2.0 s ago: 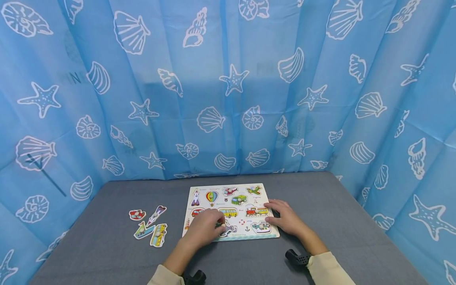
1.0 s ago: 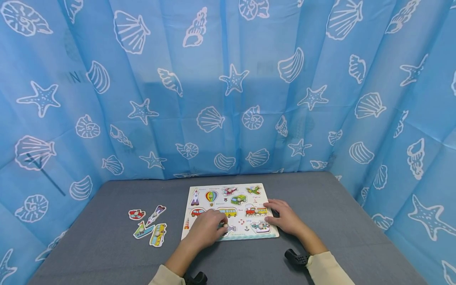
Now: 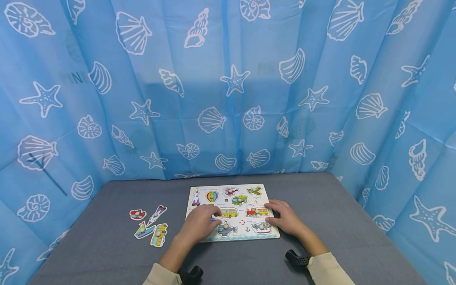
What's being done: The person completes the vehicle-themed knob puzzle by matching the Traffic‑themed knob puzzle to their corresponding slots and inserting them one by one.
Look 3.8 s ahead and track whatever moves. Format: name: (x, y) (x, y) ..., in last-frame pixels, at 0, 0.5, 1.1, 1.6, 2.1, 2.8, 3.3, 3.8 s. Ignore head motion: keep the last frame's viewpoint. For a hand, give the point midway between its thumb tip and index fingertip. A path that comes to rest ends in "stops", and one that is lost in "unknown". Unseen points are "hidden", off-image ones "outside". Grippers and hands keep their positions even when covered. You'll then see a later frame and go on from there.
white and purple rocket puzzle piece: (156, 215) (156, 215) (156, 215) (156, 215) (156, 215) (156, 213) (157, 212) (166, 207)
left hand: (226, 219) (215, 212) (201, 203) (183, 201) (162, 210) (159, 216) (161, 215) (170, 208)

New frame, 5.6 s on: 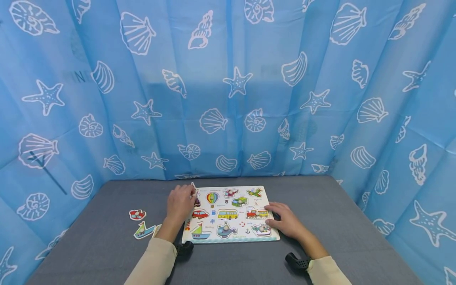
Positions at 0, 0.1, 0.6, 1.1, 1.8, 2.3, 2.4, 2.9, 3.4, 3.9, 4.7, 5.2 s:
left hand: (199, 195) (200, 195) (202, 197) (202, 199) (201, 203) (191, 204) (188, 204) (165, 203) (142, 209) (139, 216) (140, 211) (144, 209)

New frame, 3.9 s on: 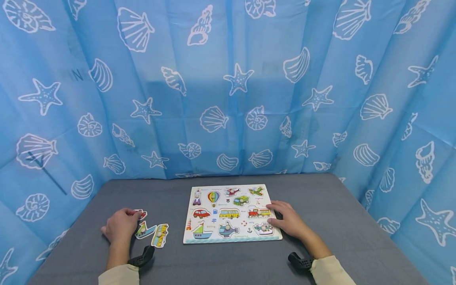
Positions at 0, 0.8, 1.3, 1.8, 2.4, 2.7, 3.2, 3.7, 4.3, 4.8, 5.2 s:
red car puzzle piece: (140, 214) (139, 209) (142, 207) (143, 209) (152, 205) (164, 206) (167, 206) (168, 209) (171, 208) (180, 206) (186, 207)
left hand: (140, 216) (141, 211) (144, 209) (146, 210) (155, 206) (166, 204) (171, 206) (171, 209) (173, 208) (183, 206) (190, 207)

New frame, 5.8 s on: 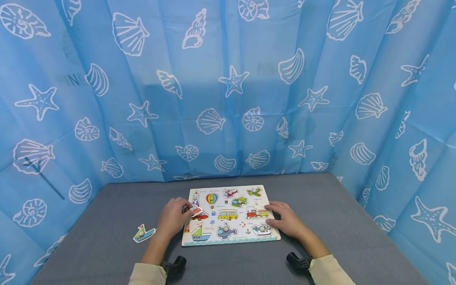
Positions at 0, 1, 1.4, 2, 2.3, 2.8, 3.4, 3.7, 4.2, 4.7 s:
left hand: (198, 211) (205, 215) (205, 215) (201, 218) (193, 219) (181, 226) (169, 235) (165, 239) stops

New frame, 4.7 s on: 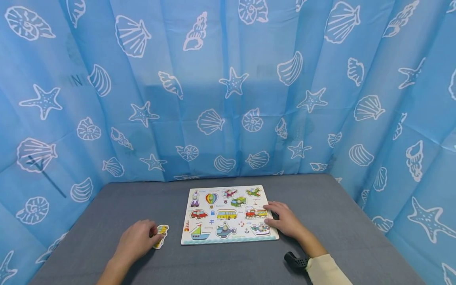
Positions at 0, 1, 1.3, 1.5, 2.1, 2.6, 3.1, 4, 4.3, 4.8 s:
yellow bus puzzle piece: (160, 236) (175, 222) (183, 217) (188, 217) (200, 213) (212, 210) (217, 206) (226, 209) (226, 210) (227, 213)
left hand: (164, 238) (178, 226) (184, 221) (190, 220) (204, 214) (216, 211) (223, 207) (230, 210) stops

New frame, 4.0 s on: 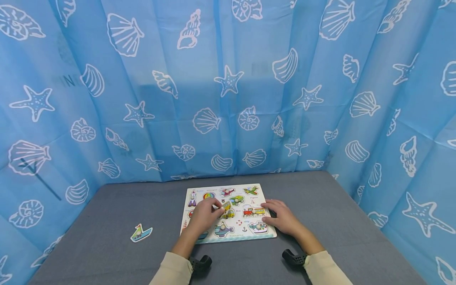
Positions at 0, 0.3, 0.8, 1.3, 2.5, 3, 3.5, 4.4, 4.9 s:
left hand: (227, 209) (228, 210) (228, 212) (226, 214) (182, 220) (160, 221) (148, 226) (145, 234) (149, 231)

